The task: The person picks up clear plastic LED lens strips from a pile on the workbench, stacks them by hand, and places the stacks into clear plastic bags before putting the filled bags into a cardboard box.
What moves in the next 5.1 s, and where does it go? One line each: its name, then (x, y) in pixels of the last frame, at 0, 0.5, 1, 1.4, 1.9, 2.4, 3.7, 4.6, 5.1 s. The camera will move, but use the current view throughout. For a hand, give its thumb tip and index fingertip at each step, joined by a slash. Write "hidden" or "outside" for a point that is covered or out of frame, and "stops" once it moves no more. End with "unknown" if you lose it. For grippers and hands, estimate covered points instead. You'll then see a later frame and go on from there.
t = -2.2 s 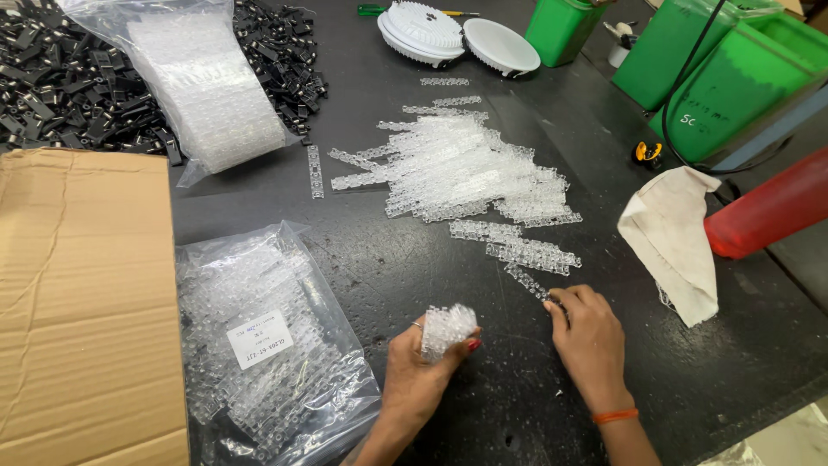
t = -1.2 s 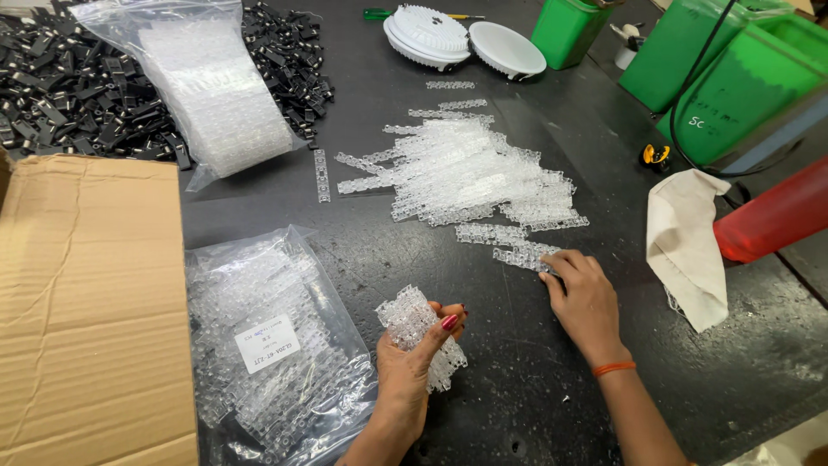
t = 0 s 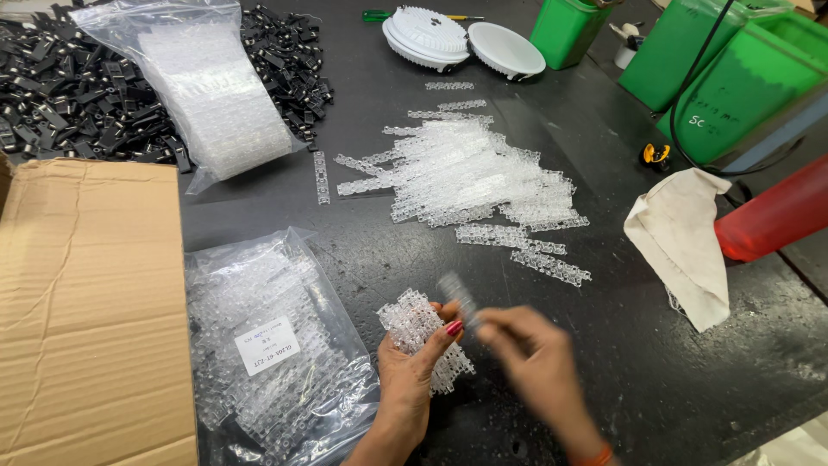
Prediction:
stack of clear lens strips: (424, 339) (424, 341) (422, 340) (420, 341) (423, 342) (426, 341) (408, 340) stops
clear lens strip: hidden hidden hidden hidden hidden hidden hidden (477, 236) (496, 251)
clear lens strip: (551, 267) (551, 267) (529, 278) (522, 276) (534, 286) (501, 278) hidden hidden hidden
left hand: (452, 329)/(440, 313) (453, 331)/(443, 322) (447, 326)/(440, 311) (443, 327)/(435, 311) (449, 330)/(427, 315) (451, 329)/(436, 314) (431, 325)/(414, 306) (439, 323)/(423, 307) (438, 323)/(423, 313)
right hand: (486, 329)/(483, 318) (524, 285)/(522, 276) (549, 283)/(550, 274) (538, 291)/(538, 275) (516, 319)/(510, 300) (518, 318)/(517, 302) (530, 284)/(529, 272) (489, 248)/(490, 232) (492, 289)/(496, 280)

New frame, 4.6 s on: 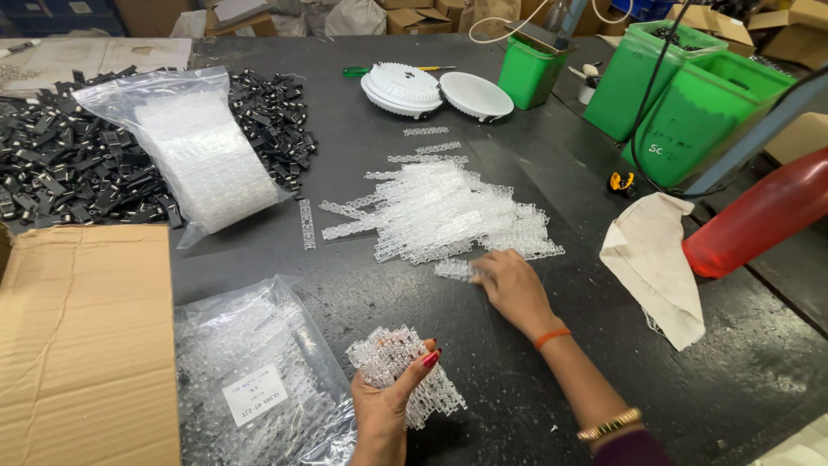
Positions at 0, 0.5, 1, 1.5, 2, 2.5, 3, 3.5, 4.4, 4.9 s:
stack of clear lens strips: (405, 373) (402, 372) (405, 370) (408, 377) (403, 372) (404, 374) (406, 375) (398, 372) (397, 370) (453, 372)
clear lens strip: (455, 271) (469, 286) (467, 301) (467, 301) (467, 301) (467, 301) (467, 301) (451, 280) hidden hidden
left hand: (428, 357)/(412, 342) (427, 358)/(413, 348) (435, 363)/(424, 347) (435, 367)/(407, 355) (428, 360)/(411, 348) (433, 366)/(420, 354) (435, 367)/(361, 378) (417, 363)/(400, 349) (419, 357)/(402, 339) (479, 392)/(461, 359)
right hand: (473, 279)/(474, 264) (478, 320)/(482, 311) (453, 383)/(444, 371) (476, 301)/(493, 280) (468, 352)/(459, 335) (456, 379)/(440, 348) (462, 361)/(450, 348) (475, 291)/(479, 279) (434, 272)/(434, 255) (493, 374)/(461, 340)

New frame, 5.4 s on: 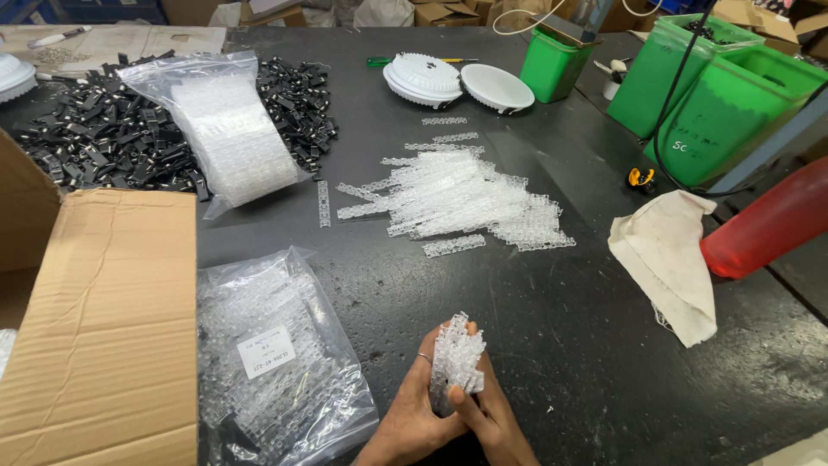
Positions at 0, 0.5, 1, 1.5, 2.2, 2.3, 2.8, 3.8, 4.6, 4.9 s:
stack of clear lens strips: (458, 359) (457, 370) (472, 372) (456, 377) (483, 374) (484, 379) (423, 392) (289, 421) (506, 413) (504, 377)
left hand: (477, 406)/(451, 325) (485, 396)/(466, 350) (495, 394)/(484, 352) (484, 384)/(461, 330) (493, 385)/(486, 360) (506, 392)/(501, 365) (520, 397)/(512, 364) (266, 376)/(267, 360) (450, 413)/(439, 353) (344, 460)/(345, 438)
right hand: (459, 381)/(468, 334) (444, 403)/(501, 327) (470, 356)/(467, 319) (429, 361)/(446, 314) (481, 394)/(497, 340) (479, 397)/(514, 335) (440, 371)/(440, 323) (395, 423)/(407, 381) (454, 396)/(466, 382) (477, 376)/(488, 373)

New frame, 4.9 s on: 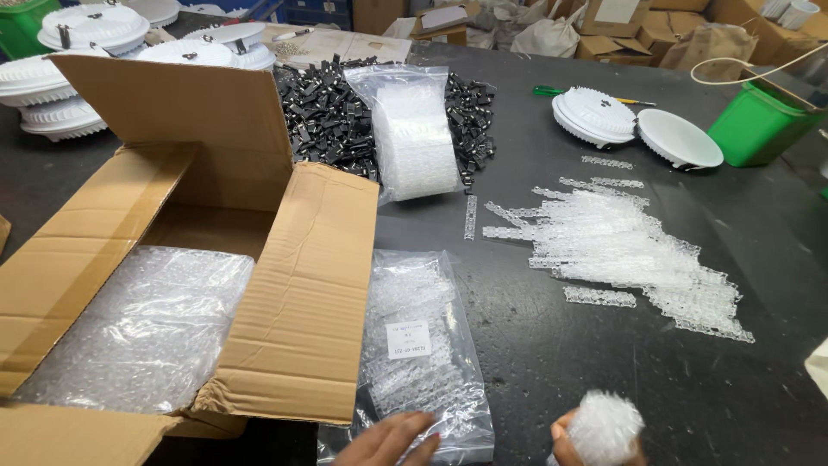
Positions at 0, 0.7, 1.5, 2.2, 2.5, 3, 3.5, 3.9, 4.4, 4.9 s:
stack of clear lens strips: (603, 428) (486, 409) (434, 348) hidden hidden hidden hidden hidden hidden hidden
clear zip bag with white label: (414, 352) (409, 330) (425, 311) (438, 335) (434, 346) (442, 272) (428, 171) (402, 337) (365, 317) (367, 318)
pile of clear lens strips: (617, 249) (617, 249) (617, 249) (617, 249) (617, 249) (617, 249) (617, 249) (617, 249) (617, 249) (592, 235)
left hand: (435, 455)/(438, 434) (433, 408)/(426, 400) (473, 407)/(470, 392) (472, 427)/(467, 410) (447, 453)/(427, 415) (397, 306)/(395, 305) (337, 64)/(354, 61) (353, 412)/(370, 395) (467, 413)/(470, 398) (553, 218)/(510, 192)
right hand: (572, 418)/(585, 419) (455, 421)/(454, 396) (447, 400)/(444, 367) (491, 405)/(500, 362) (501, 430)/(497, 395) (531, 235)/(514, 240) (523, 114)/(517, 128) (464, 404)/(445, 380) (439, 378)/(411, 356) (604, 179)/(603, 170)

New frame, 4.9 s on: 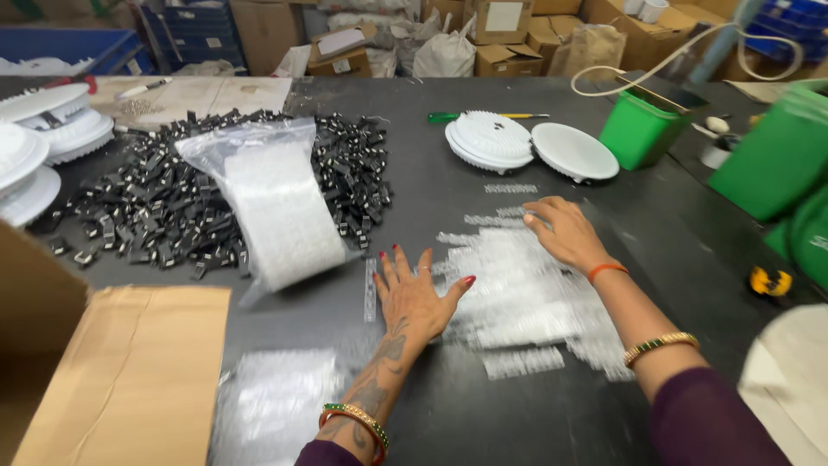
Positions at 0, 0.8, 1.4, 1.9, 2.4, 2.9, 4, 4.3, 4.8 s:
pile of clear lens strips: (520, 287) (525, 299) (597, 449) stops
clear lens strip: (370, 290) (418, 310) (431, 458) (424, 464) (424, 464) (424, 464) hidden hidden hidden
clear lens strip: (510, 189) (437, 239) (440, 288) stops
left hand: (472, 280)/(424, 248) (525, 330)/(488, 279) outside/(515, 433) outside outside outside outside outside outside
right hand: (527, 219)/(525, 206) (480, 254)/(487, 235) (587, 445)/(582, 414) outside outside outside outside outside outside

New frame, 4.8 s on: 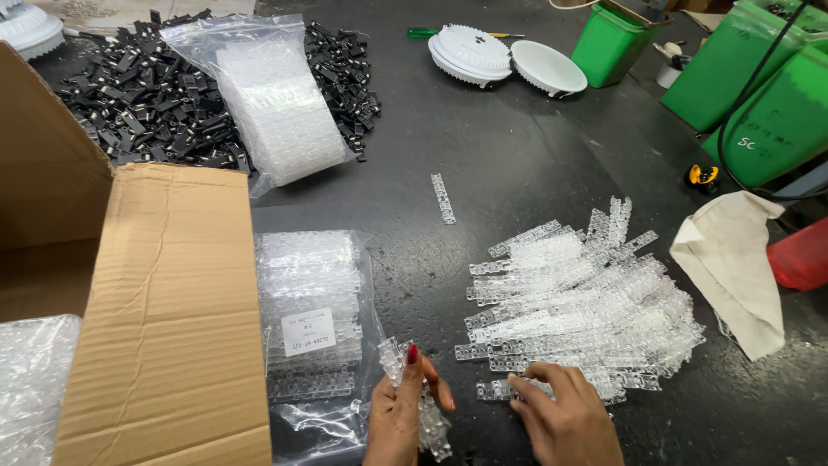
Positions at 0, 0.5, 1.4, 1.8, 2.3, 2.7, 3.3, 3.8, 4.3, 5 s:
stack of clear lens strips: (414, 392) (441, 392) (429, 390) (423, 396) (416, 397) (408, 393) (468, 399) (414, 384) (440, 381) (410, 384)
left hand: (415, 357)/(432, 381) (466, 390)/(470, 382) (464, 390)/(464, 384) (443, 374)/(445, 384) (433, 368)/(438, 376) (448, 380)/(423, 368) (492, 411)/(480, 392) (451, 384)/(434, 362) (482, 405)/(460, 364) (435, 368)/(424, 358)
right hand: (515, 404)/(513, 379) (469, 436)/(470, 412) (472, 430)/(471, 408) (530, 374)/(535, 362) (491, 390)/(486, 373) (498, 387)/(498, 369) (518, 343)/(514, 320) (494, 384)/(497, 377) (500, 330)/(503, 316) (450, 394)/(451, 391)

